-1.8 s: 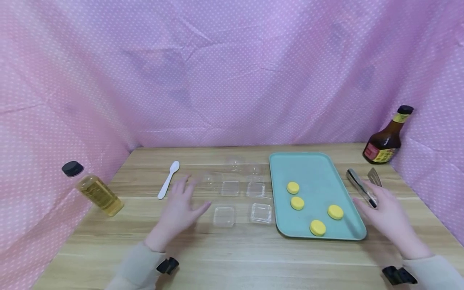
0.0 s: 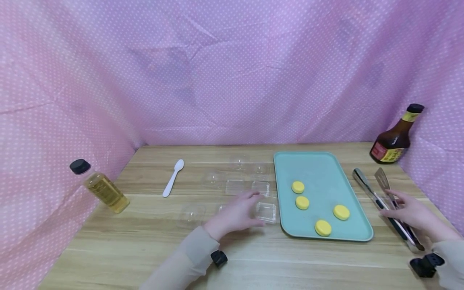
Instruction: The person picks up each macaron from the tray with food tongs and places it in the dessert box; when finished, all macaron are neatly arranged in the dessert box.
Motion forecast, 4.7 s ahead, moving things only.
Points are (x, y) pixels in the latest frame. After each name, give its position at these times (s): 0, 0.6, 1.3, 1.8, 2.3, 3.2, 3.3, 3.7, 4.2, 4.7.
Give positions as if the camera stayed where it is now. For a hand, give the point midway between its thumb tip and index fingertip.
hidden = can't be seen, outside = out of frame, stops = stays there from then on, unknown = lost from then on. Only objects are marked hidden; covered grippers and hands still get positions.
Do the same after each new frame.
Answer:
metal food tongs: (386, 204) (386, 204) (387, 204) (392, 199) (390, 194) (387, 200) (387, 200) (388, 206) (393, 209) (395, 213)
right hand: (387, 202) (387, 202) (388, 202) (395, 197) (387, 190) (376, 199) (376, 200) (376, 207) (381, 210) (385, 215)

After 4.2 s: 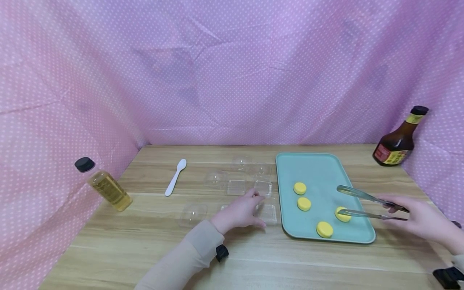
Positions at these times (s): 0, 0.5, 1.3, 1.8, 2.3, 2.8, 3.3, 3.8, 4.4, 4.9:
metal food tongs: (395, 211) (397, 215) (398, 218) (398, 217) (398, 218) (395, 216) (386, 212) (373, 211) (350, 208) (334, 208)
yellow macaron: (344, 213) (344, 213) (344, 213) (343, 214) (344, 213) (341, 211) (332, 208) (321, 210) (301, 209) (289, 210)
right hand: (383, 212) (387, 217) (386, 222) (385, 224) (386, 221) (384, 220) (375, 216) (362, 215) (340, 211) (324, 212)

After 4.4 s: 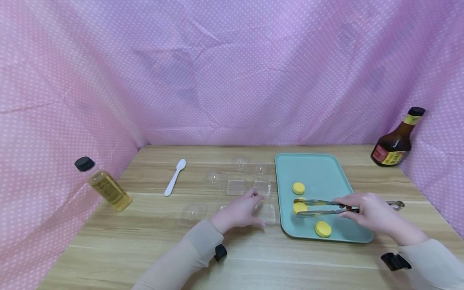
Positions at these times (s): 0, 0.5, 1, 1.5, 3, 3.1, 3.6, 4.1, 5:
metal food tongs: (348, 208) (333, 207) (325, 207) (322, 205) (305, 200) (304, 201) (301, 199) (303, 200) (326, 199)
yellow macaron: (300, 209) (288, 210) (282, 210) (278, 207) (266, 208) (265, 208) (262, 211) stops
right hand: (338, 211) (322, 211) (314, 211) (311, 208) (296, 205) (295, 205) (291, 206) (295, 206) (314, 202)

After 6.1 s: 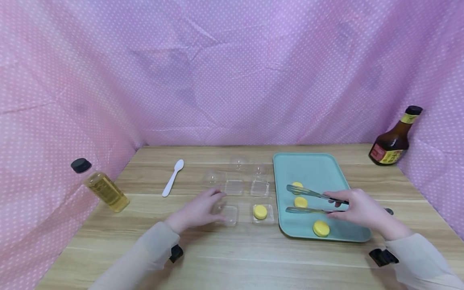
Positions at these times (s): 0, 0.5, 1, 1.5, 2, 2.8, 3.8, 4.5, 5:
metal food tongs: (337, 205) (345, 208) (357, 211) (372, 221) (374, 223) (370, 228) (369, 229) (368, 226) (365, 218)
yellow macaron: (321, 229) (321, 229) (321, 229) (321, 229) (321, 229) (321, 229) (321, 228) (319, 226) (316, 218)
right hand: (325, 207) (334, 210) (346, 214) (360, 223) (361, 225) (358, 232) (356, 233) (356, 229) (353, 222)

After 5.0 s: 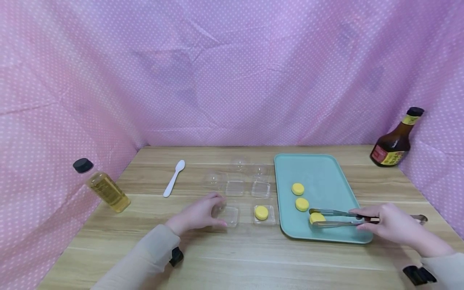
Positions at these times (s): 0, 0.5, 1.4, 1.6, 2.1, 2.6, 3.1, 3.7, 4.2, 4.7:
metal food tongs: (366, 219) (360, 214) (324, 206) (316, 206) (297, 206) (281, 207) (273, 208) (266, 208) (263, 207) (262, 206)
yellow macaron: (318, 219) (311, 211) (278, 203) (271, 204) (255, 206) (240, 209) (235, 211) (229, 212) (226, 211) (225, 212)
right hand: (355, 223) (349, 216) (311, 209) (304, 209) (286, 210) (270, 210) (263, 211) (255, 212) (252, 212) (250, 211)

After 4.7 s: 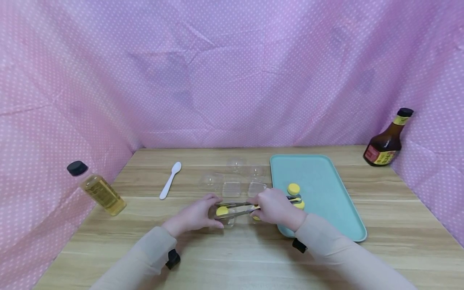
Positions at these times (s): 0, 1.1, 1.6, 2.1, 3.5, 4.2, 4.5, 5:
metal food tongs: (259, 206) (260, 206) (271, 205) (281, 205) (302, 206) (305, 207) (308, 207) (311, 206)
left hand: (221, 215) (221, 218) (222, 216) (222, 215) (219, 181) (223, 182) (224, 184) (226, 186)
right hand: (247, 211) (250, 210) (260, 208) (270, 208) (291, 207) (295, 209) (297, 209) (300, 207)

